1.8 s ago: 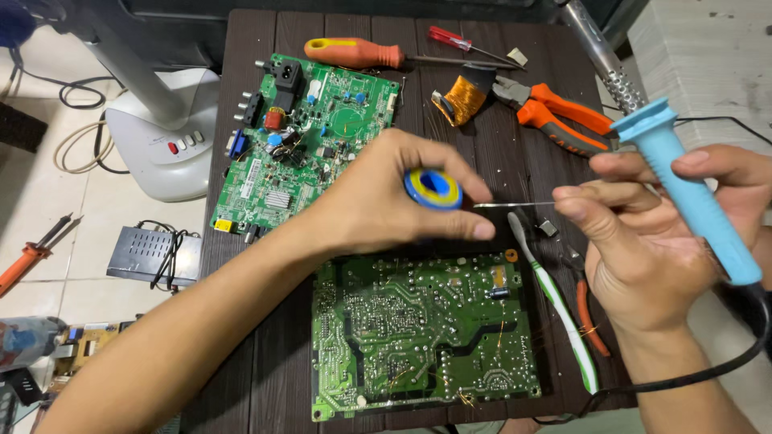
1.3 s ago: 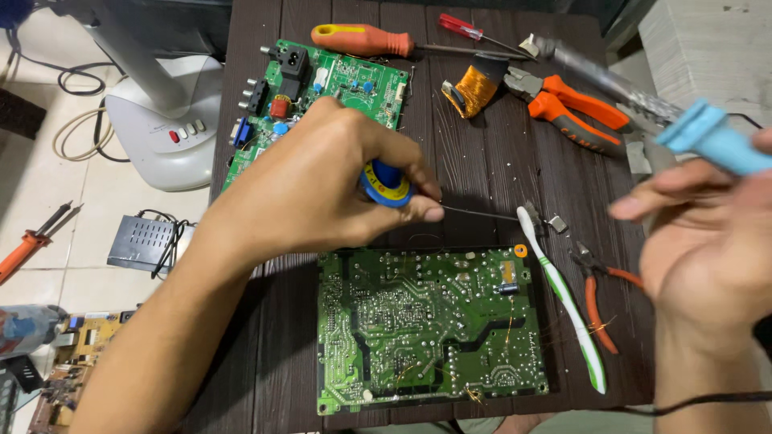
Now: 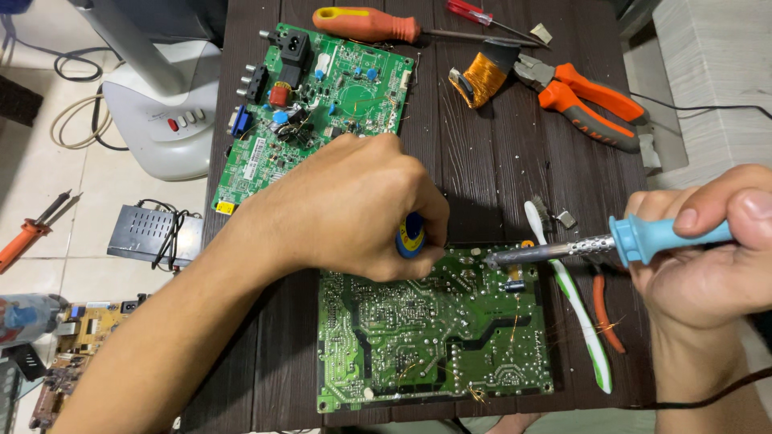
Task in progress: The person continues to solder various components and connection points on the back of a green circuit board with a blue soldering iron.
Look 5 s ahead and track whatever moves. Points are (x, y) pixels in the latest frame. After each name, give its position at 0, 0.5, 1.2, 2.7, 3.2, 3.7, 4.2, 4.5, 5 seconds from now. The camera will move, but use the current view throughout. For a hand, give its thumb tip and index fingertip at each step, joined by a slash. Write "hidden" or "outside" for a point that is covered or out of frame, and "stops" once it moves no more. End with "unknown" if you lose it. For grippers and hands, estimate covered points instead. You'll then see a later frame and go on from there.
blue and yellow solder wire spool: (411, 235) (412, 236) (418, 237) (427, 241) (431, 242) (435, 244) stops
left hand: (421, 253)/(429, 250) (424, 251)/(429, 251) (426, 252)/(431, 252) (434, 255)/(435, 256) (435, 257)/(438, 256) (445, 257)/(445, 258) stops

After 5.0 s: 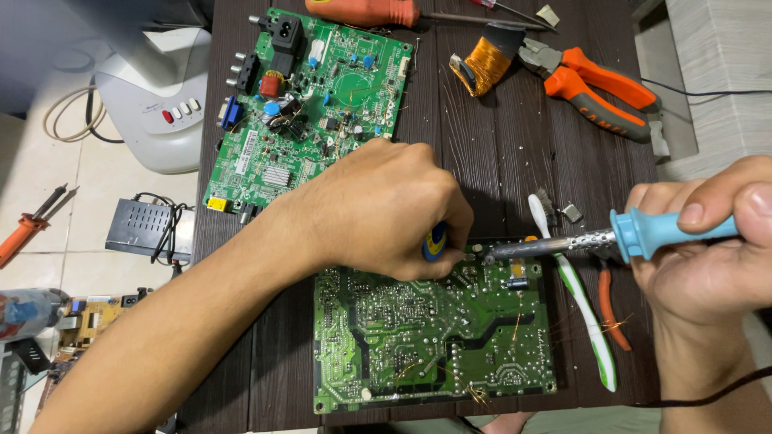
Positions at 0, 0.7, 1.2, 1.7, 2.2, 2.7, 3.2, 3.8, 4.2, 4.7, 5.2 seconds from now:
blue soldering iron: (632, 234) (635, 235) (630, 236) (636, 234) (634, 236) (647, 232) (681, 272) (635, 267) stops
blue and yellow solder wire spool: (434, 242) (433, 240) (431, 240) (431, 241) (431, 241) (428, 241) (421, 259) (430, 269) stops
left hand: (442, 253)/(445, 254) (441, 251)/(442, 254) (440, 252)/(441, 252) (440, 250)/(441, 254) (438, 253)/(439, 253) (438, 253)/(439, 254) (428, 271)/(429, 271) (433, 264)/(434, 255) stops
right hand: (750, 195)/(701, 222) (751, 196)/(707, 224) (746, 196)/(699, 224) (753, 194)/(706, 222) (751, 196)/(704, 224) (769, 188)/(720, 221) outside/(758, 279) (754, 243)/(702, 269) (753, 239)/(699, 269) (750, 238)/(697, 267) (745, 239)/(696, 265)

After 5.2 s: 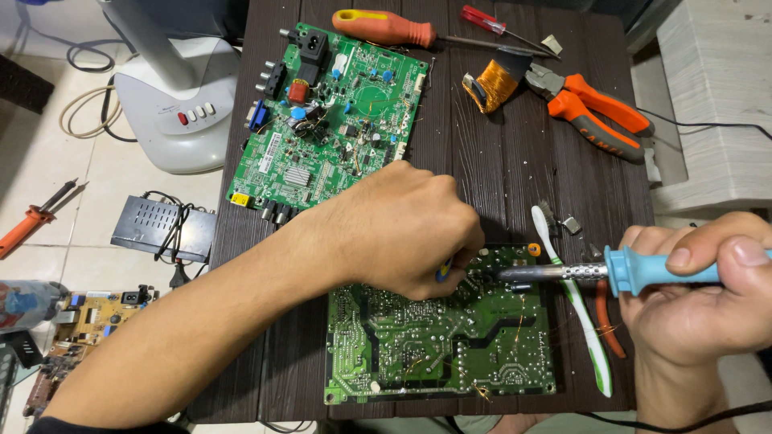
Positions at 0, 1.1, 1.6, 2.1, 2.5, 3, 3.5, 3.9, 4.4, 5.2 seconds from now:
blue soldering iron: (626, 271) (627, 274) (630, 271) (705, 257) (736, 254) (715, 266) (655, 266) (637, 266) stops
blue and yellow solder wire spool: (444, 270) (447, 277) (445, 275) (466, 235) (491, 176) (480, 231) (476, 249) stops
left hand: (447, 263)/(447, 260) (450, 256)/(446, 253) (451, 258)/(449, 258) (444, 273)/(486, 207) (500, 212)/(552, 130) (468, 256)/(517, 223) (452, 267)/(521, 249) (449, 266)/(516, 243) stops
right hand: (729, 247)/(686, 271) (734, 249)/(690, 271) (738, 250)/(694, 271) outside/(771, 269) outside outside outside/(719, 260) (743, 242)/(694, 260) (736, 243)/(688, 256) (735, 243)/(688, 256)

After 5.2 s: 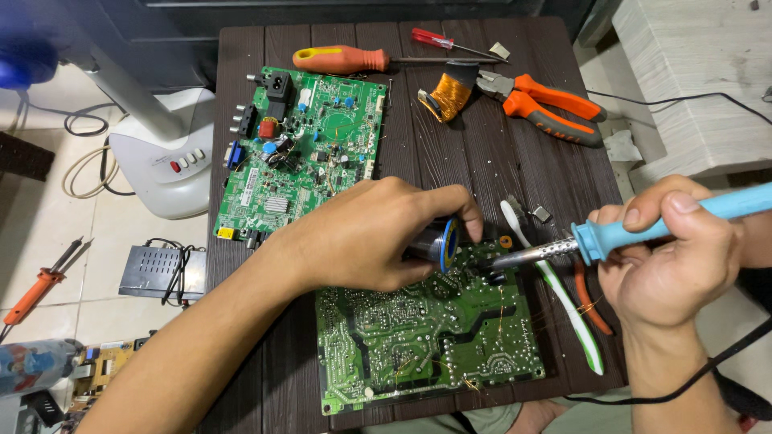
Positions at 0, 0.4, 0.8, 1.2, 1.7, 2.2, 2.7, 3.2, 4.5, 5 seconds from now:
blue soldering iron: (592, 241) (590, 242) (588, 241) (589, 239) (591, 240) (592, 241) (595, 243) (595, 242) (628, 126) (662, 127)
blue and yellow solder wire spool: (438, 244) (442, 247) (442, 248) (444, 250) (446, 254) (448, 256) (449, 256) (443, 248) (467, 185) (439, 209)
left hand: (419, 264)/(472, 235) (418, 262)/(473, 236) (423, 264)/(476, 236) (425, 263)/(479, 238) (428, 269)/(479, 236) (432, 267)/(481, 240) (432, 265)/(483, 240) (422, 261)/(477, 235) (482, 214)/(490, 145) (500, 251)/(458, 205)
right hand: (676, 208)/(640, 227) (671, 207)/(637, 228) (669, 207)/(634, 226) (671, 205)/(634, 224) (676, 208)/(640, 229) (677, 209)/(646, 229) (682, 208)/(645, 232) (681, 207)/(645, 228) (529, 250)/(635, 185) (553, 206)/(676, 183)

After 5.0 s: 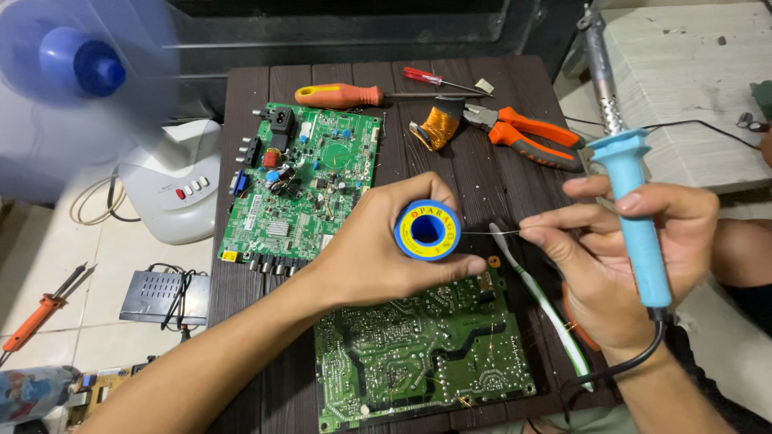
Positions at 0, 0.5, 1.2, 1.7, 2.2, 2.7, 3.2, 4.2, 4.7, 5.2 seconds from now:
blue soldering iron: (622, 157) (674, 180) (582, 260) (571, 262) stops
blue and yellow solder wire spool: (427, 230) (399, 226) (405, 261) (405, 260) (407, 262) (413, 265) (416, 266) (429, 275) stops
left hand: (482, 269)/(444, 227) (405, 244)/(400, 228) (381, 280)/(402, 249) (382, 272)/(399, 249) (385, 279)/(403, 252) (389, 279)/(408, 252) (393, 278)/(412, 254) (405, 293)/(436, 252) (401, 283)/(434, 250) (406, 292)/(432, 254)
right hand: (534, 227)/(637, 206) (684, 243)/(675, 232) (654, 230)/(620, 247) (638, 230)/(610, 248) (633, 228)/(606, 249) (641, 228)/(607, 245) (639, 228)/(611, 246) stops

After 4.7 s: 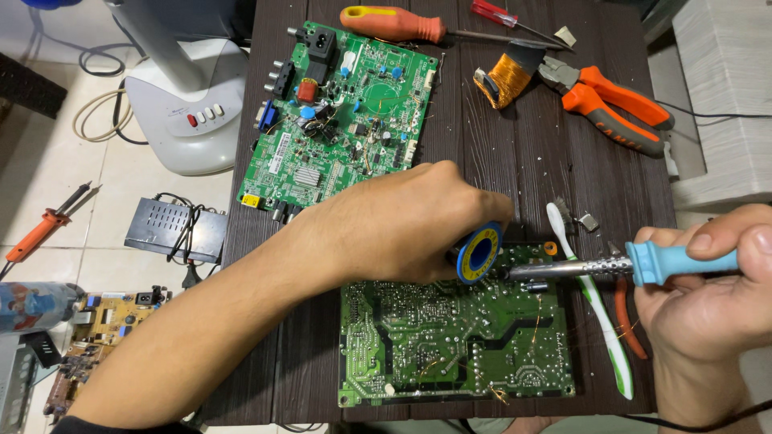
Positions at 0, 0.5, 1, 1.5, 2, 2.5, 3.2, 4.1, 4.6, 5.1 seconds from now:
blue soldering iron: (648, 263) (644, 265) (648, 264) (647, 263) (648, 262) (651, 262) outside (771, 187) outside outside
blue and yellow solder wire spool: (478, 253) (480, 257) (480, 257) (480, 258) (479, 256) (480, 256) (469, 197) (444, 145) (446, 158) (437, 151)
left hand: (445, 260)/(489, 227) (448, 271)/(485, 231) (445, 272)/(482, 231) (444, 279)/(482, 232) (445, 269)/(482, 230) (449, 271)/(491, 227) (452, 203)/(487, 173) (449, 155)/(471, 121) (460, 156)/(479, 134) (468, 138)/(468, 125)
right hand: (757, 240)/(706, 254) (751, 240)/(700, 256) (757, 236)/(709, 257) (754, 239)/(706, 258) (757, 238)/(707, 254) (754, 233)/(709, 255) outside (740, 239)/(728, 224) (760, 275)/(750, 257) outside

